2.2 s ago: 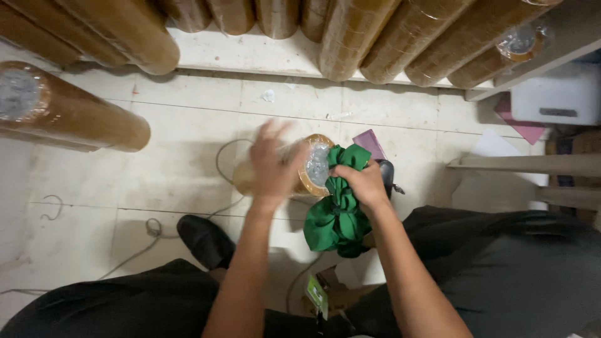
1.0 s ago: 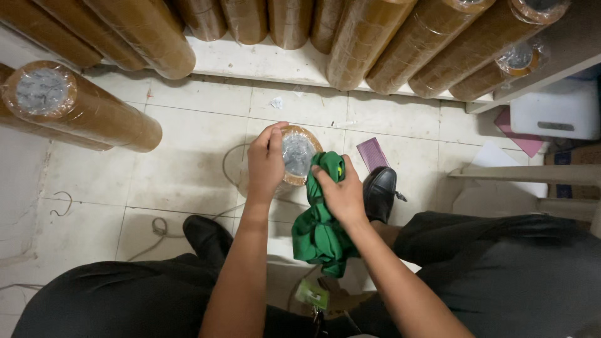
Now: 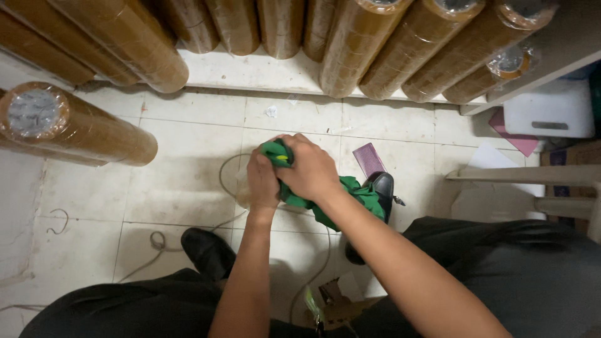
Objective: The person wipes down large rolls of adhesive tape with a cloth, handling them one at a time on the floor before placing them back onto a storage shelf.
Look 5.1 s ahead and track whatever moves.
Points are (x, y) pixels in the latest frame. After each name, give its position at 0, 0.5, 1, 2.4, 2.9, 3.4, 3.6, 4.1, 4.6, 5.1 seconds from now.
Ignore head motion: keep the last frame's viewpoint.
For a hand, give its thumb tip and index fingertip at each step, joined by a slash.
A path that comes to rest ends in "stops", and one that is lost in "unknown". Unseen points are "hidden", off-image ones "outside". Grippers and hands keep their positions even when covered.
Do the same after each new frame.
green cloth: (324, 195) (326, 205) (357, 195) (331, 235) (304, 210) (332, 214) (355, 202) (336, 171) (324, 231) (327, 180)
wrapped brown tape roll: (286, 174) (282, 189) (279, 166) (282, 168) (270, 179) (278, 169) (278, 166) (279, 173) (282, 166) (281, 177)
left hand: (261, 159)/(278, 144) (305, 214)/(262, 167) (299, 193)/(258, 155) (300, 200)/(255, 157) (294, 205)/(261, 163) (287, 201)/(251, 162) (288, 206)/(251, 159) (300, 202)/(260, 158) (294, 202)/(255, 158) (298, 207)/(257, 166)
right hand: (279, 177)/(280, 153) (276, 176)/(282, 156) (281, 211)/(271, 182) (299, 202)/(308, 187) (270, 172)/(278, 153) (293, 221)/(283, 188) (305, 210)/(292, 180) (290, 166)/(295, 144) (288, 207)/(294, 182) (279, 161)/(283, 140)

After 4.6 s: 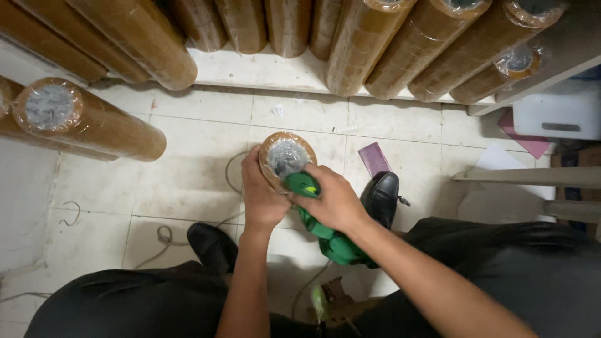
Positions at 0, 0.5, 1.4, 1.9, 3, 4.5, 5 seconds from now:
green cloth: (327, 227) (333, 176) (323, 213) (316, 246) (349, 207) (337, 172) (337, 172)
wrapped brown tape roll: (286, 162) (285, 174) (287, 167) (293, 164) (287, 170) (279, 170) (276, 154)
left hand: (298, 198)/(260, 154) (302, 204)/(262, 162) (299, 200)/(259, 160) (297, 189)/(262, 160) (305, 203)/(255, 160) (301, 196)/(249, 160) (302, 194)/(230, 138)
right hand: (291, 203)/(298, 178) (284, 157)/(287, 136) (316, 172)/(329, 165) (286, 199)/(300, 181) (334, 168)/(344, 158) (308, 199)/(320, 153) (283, 216)/(293, 171)

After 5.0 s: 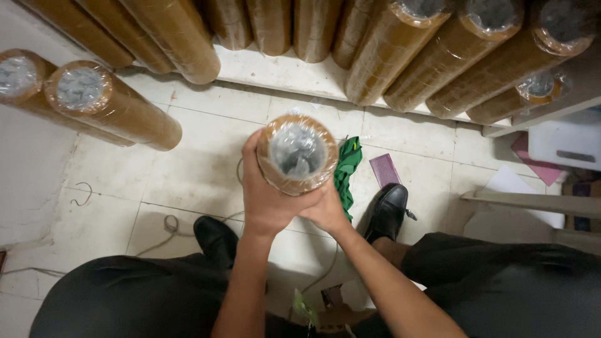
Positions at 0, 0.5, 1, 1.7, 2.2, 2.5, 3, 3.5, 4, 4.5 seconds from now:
wrapped brown tape roll: (297, 155) (321, 10) outside outside outside outside hidden outside outside outside
left hand: (321, 196)/(258, 135) (360, 107)/outside unknown
right hand: (295, 216)/(309, 173) (296, 110)/(294, 80) outside outside outside outside outside outside outside outside

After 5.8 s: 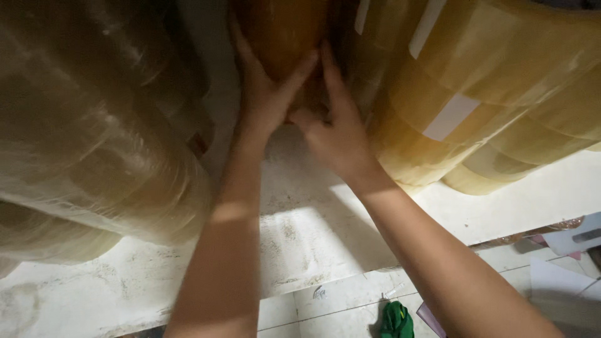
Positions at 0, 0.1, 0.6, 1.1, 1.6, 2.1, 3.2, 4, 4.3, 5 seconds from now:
wrapped brown tape roll: (282, 42) (281, 45) (287, 33) (288, 31) (287, 26) (288, 24) (301, 31) (297, 30) (297, 31) (288, 26)
left hand: (313, 58)/(232, 17) (312, 65)/(232, 25) (312, 65)/(228, 20) (311, 76)/(233, 28) (311, 80)/(231, 28) (312, 90)/(229, 33) (328, 90)/(255, 21) (334, 79)/(257, 31) (322, 87)/(254, 29) (289, 65)/(243, 30)
right hand: (295, 114)/(326, 50) (302, 121)/(325, 54) (305, 129)/(317, 65) (303, 128)/(321, 68) (308, 128)/(320, 69) (307, 134)/(322, 69) (314, 133)/(328, 70) (305, 119)/(335, 64) (302, 110)/(327, 66) (304, 106)/(326, 64)

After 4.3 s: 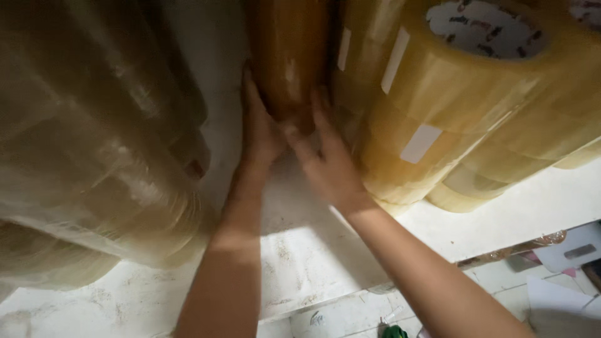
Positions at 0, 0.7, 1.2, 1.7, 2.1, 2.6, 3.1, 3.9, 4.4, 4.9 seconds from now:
wrapped brown tape roll: (289, 61) (281, 56) (278, 50) (284, 56) (286, 62) (284, 78) (284, 78) (284, 78) (284, 78) hidden
left hand: (312, 113)/(248, 62) (281, 93)/(239, 62) (281, 72)/(256, 49) (267, 64)/(246, 50) (265, 80)/(256, 59) (279, 172)/(267, 142) (256, 315)/(245, 270) outside outside outside
right hand: (293, 134)/(315, 94) (294, 130)/(314, 92) (303, 105)/(317, 88) (302, 85)/(306, 84) (301, 91)/(306, 86) (287, 183)/(290, 148) (279, 320)/(259, 270) outside outside outside

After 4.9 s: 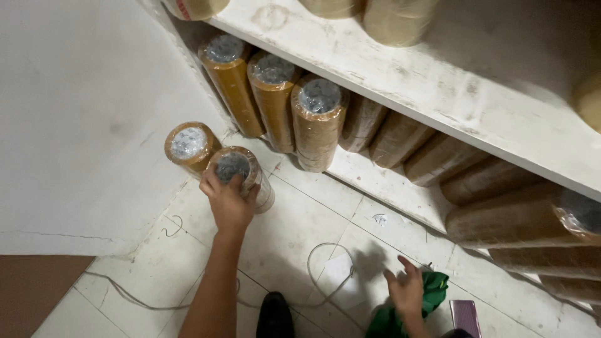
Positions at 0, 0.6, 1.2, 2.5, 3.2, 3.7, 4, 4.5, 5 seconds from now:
green cloth: (415, 302) (415, 302) (383, 292) (334, 267) (335, 250) (324, 268) (332, 274) (331, 242) (331, 268)
wrapped brown tape roll: (239, 178) (267, 193) (301, 219) (303, 235) (311, 263) (291, 280) (295, 274) (304, 244) (305, 259)
left hand: (260, 194)/(246, 188) (279, 227)/(272, 218) (316, 261)/(306, 250) (324, 258)/(301, 218) (326, 302)/(309, 255) (314, 306)/(272, 268) (316, 311)/(281, 271) (326, 285)/(298, 235) (338, 292)/(299, 241)
right hand: (387, 275)/(399, 260) (395, 328)/(409, 297) (384, 300)/(386, 284) (329, 274)/(354, 254) (323, 265)/(336, 238) (312, 262)/(320, 262) (326, 264)/(334, 262) (318, 261)/(342, 226) (326, 251)/(335, 236)

